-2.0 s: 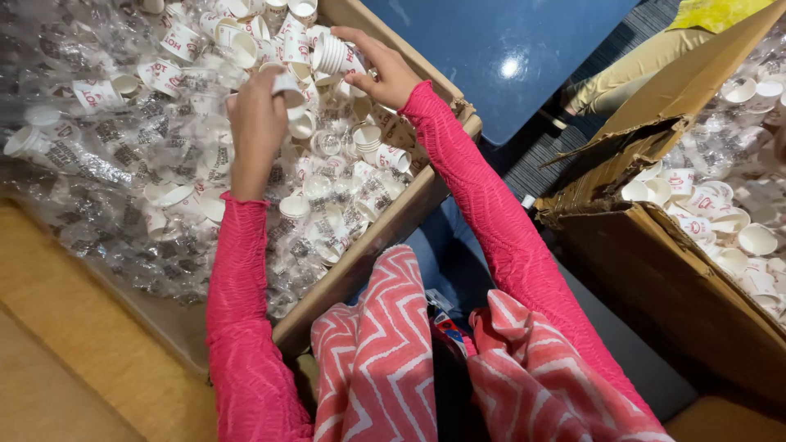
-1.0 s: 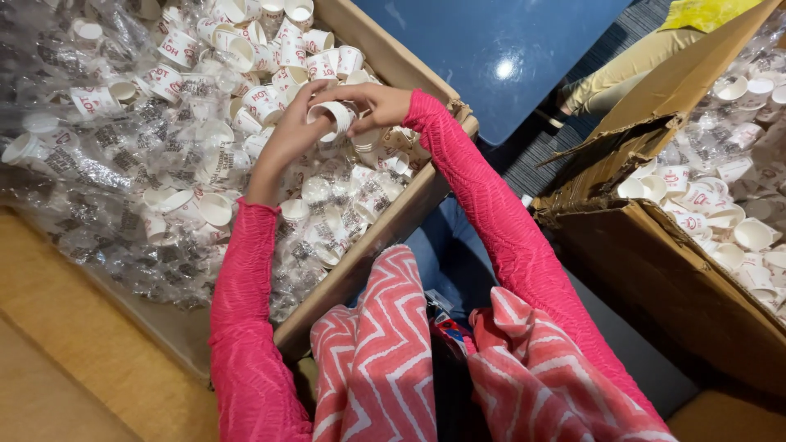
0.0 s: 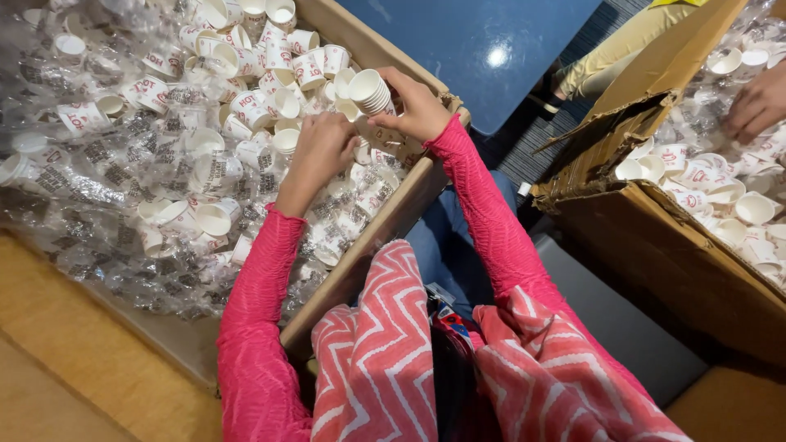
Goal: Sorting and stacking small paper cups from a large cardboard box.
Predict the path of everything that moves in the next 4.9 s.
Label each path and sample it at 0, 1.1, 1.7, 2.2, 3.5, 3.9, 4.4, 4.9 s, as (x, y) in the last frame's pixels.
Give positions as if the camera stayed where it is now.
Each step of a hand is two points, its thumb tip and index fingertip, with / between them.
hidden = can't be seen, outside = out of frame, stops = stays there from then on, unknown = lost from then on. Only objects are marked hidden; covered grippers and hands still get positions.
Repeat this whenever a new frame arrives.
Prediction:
stack of white paper cups: (372, 93) (384, 104) (391, 77) (383, 111) (374, 98) (372, 96) (372, 104) (374, 103)
small white paper cup: hidden hidden hidden hidden (335, 79) (355, 80) hidden hidden
small white paper cup: hidden hidden hidden hidden hidden hidden (279, 126) (353, 89)
left hand: (358, 140)/(353, 139) (333, 82)/(334, 80) (337, 138)/(327, 114) (356, 127)/(376, 73) (346, 90)/(316, 52) (350, 101)/(345, 66) (309, 146)/(309, 138) (350, 102)/(346, 97)
right hand: (370, 124)/(369, 75) (384, 128)/(381, 81) (383, 103)/(394, 47) (381, 132)/(376, 82) (376, 130)/(360, 61) (370, 132)/(364, 50) (379, 135)/(359, 71) (384, 140)/(366, 61)

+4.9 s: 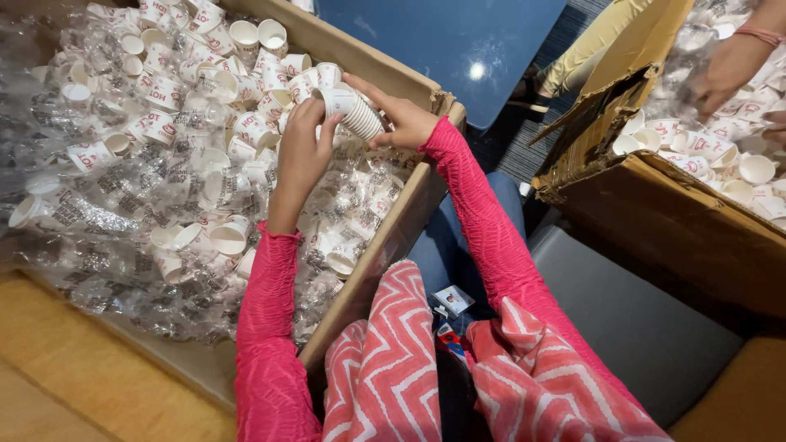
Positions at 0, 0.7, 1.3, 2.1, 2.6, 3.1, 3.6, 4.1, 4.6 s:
stack of white paper cups: (359, 114) (366, 86) (358, 102) (346, 112) (380, 141) (376, 151) (378, 135) (370, 136) (353, 125)
small white paper cup: hidden hidden hidden hidden hidden (402, 99) (381, 83) (378, 107) hidden
left hand: (335, 115)/(331, 111) (370, 157)/(365, 144) (307, 121)/(306, 92) (373, 129)/(327, 76) (387, 166)/(371, 100) (382, 177)/(373, 116) (385, 156)/(348, 96) (385, 149)/(343, 85) (368, 135)/(348, 92)
right hand: (373, 149)/(346, 74) (365, 121)/(367, 44) (373, 133)/(345, 69) (371, 126)/(352, 89) (399, 138)/(408, 118) (393, 102)/(399, 81) (391, 104)/(388, 94) (392, 110)/(386, 114) (388, 122)/(395, 103)

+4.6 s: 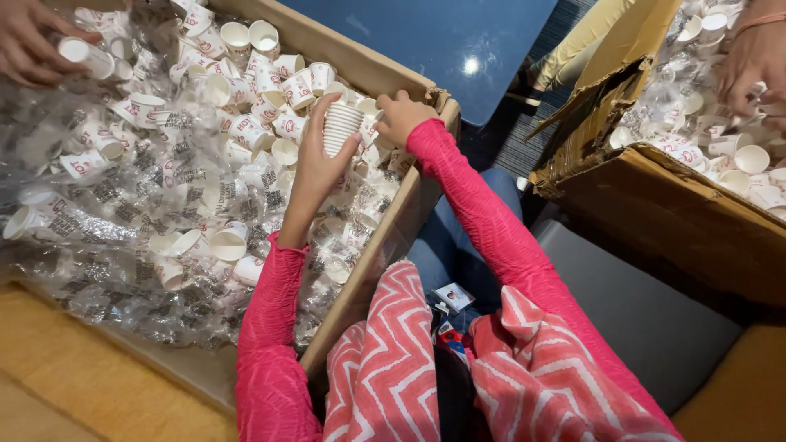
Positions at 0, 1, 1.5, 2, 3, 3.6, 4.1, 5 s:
stack of white paper cups: (341, 129) (335, 133) (329, 134) (338, 140) (328, 130) (329, 128) (333, 137) (325, 152)
left hand: (357, 138)/(336, 96) (356, 141)/(333, 94) (345, 138)/(323, 98) (356, 150)/(319, 112) (342, 132)/(309, 95) (347, 134)/(325, 95) (348, 142)/(325, 103) (335, 129)/(321, 92)
right hand: (378, 125)/(384, 106) (371, 95)/(365, 81) (370, 173)/(346, 144) (366, 127)/(319, 109) (356, 93)/(345, 82) (361, 136)/(351, 120) (373, 146)/(371, 129) (378, 121)/(348, 101)

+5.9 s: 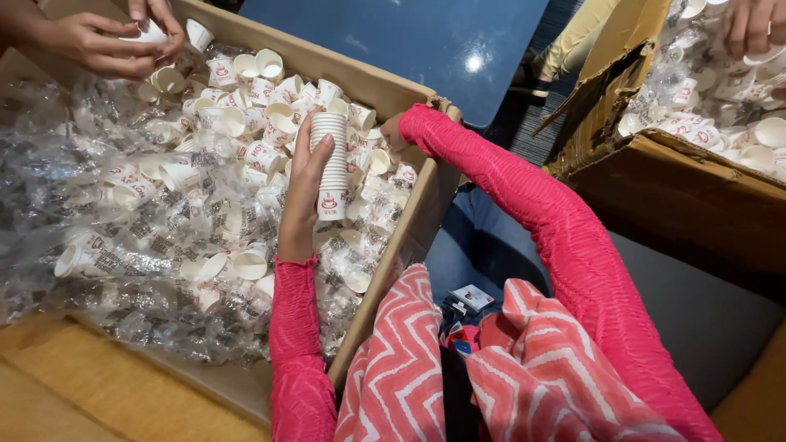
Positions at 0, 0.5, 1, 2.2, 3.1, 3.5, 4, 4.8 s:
stack of white paper cups: (330, 165) (330, 167) (337, 164) (367, 169) (467, 25) (474, 46) (461, 44) (461, 44)
clear plastic sleeve: hidden hidden hidden hidden hidden hidden (374, 194) (365, 102)
left hand: (330, 138)/(319, 109) (346, 148)/(322, 109) (344, 145)/(323, 112) (359, 145)/(343, 124) (320, 132)/(361, 122) (340, 138)/(359, 122) (351, 174)/(364, 161) (348, 94)/(355, 71)
right hand: (397, 156)/(388, 139) (350, 127)/(343, 134) (404, 176)/(403, 160) (368, 127)/(343, 119) (440, 82)/(445, 42) (447, 93)/(472, 58) (468, 92)/(480, 63) (421, 137)/(400, 144)

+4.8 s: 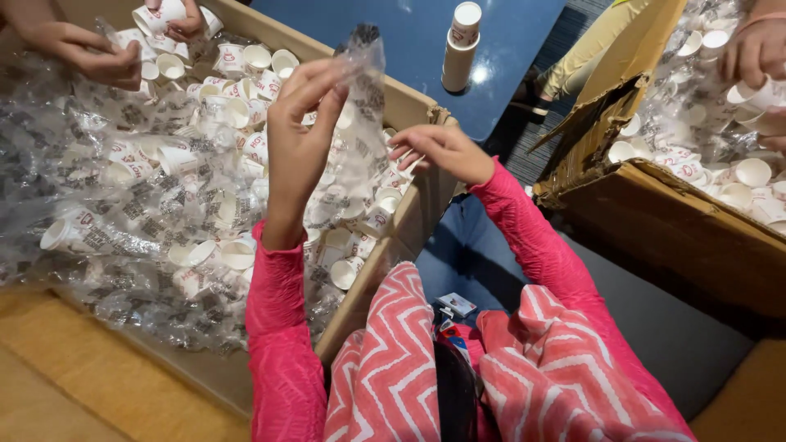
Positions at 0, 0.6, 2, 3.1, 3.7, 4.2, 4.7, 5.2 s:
stack of white paper cups: (461, 48) (461, 48) (484, 53) (486, 72) (432, 89) (457, 75) (489, 56) (435, 61)
clear plastic sleeve: (361, 96) (360, 105) (499, 58) (491, 83) (428, 97) (454, 77) (487, 51) (435, 48)
left hand: (344, 87)/(353, 65) (389, 131)/(389, 99) (441, 37)/(436, 43) (452, 41)/(445, 31) (447, 39)/(454, 40) (431, 16)/outside (452, 14)/outside (439, 6)/(443, 7)
right hand: (413, 137)/(392, 143) (425, 121)/(414, 116) (470, 60)/(483, 42) (497, 17)/(497, 23) (474, 26)/(472, 27) unknown

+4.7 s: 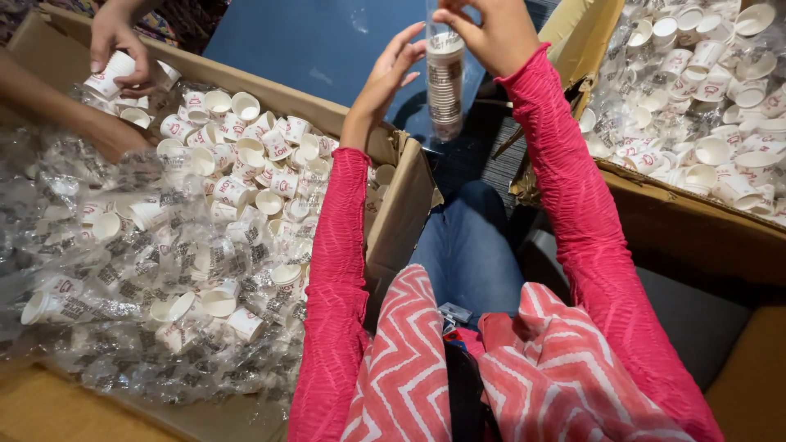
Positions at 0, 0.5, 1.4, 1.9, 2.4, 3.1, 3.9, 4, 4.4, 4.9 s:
stack of white paper cups: (445, 83) (399, 89) (404, 82) (423, 73) (415, 68) stops
clear plastic sleeve: (445, 76) (396, 78) (404, 79) (424, 71) (415, 64) stops
left hand: (408, 43)/(416, 25) (394, 36)/(399, 35) (395, 47)/(397, 67) (423, 64)/(417, 62) (413, 54)/(410, 66) (413, 54)/(411, 67) (410, 55)/(412, 61) (411, 55)/(412, 61) (410, 50)/(410, 58) (408, 46)/(408, 55)
right hand: (440, 20)/(444, 11) (415, 48)/(423, 40) (398, 106)/(402, 83) (406, 102)/(426, 63) (413, 92)/(415, 52) (403, 82)/(408, 67) (400, 82)/(407, 72) (401, 82)/(408, 72) (404, 91)/(416, 50) (410, 95)/(421, 47)

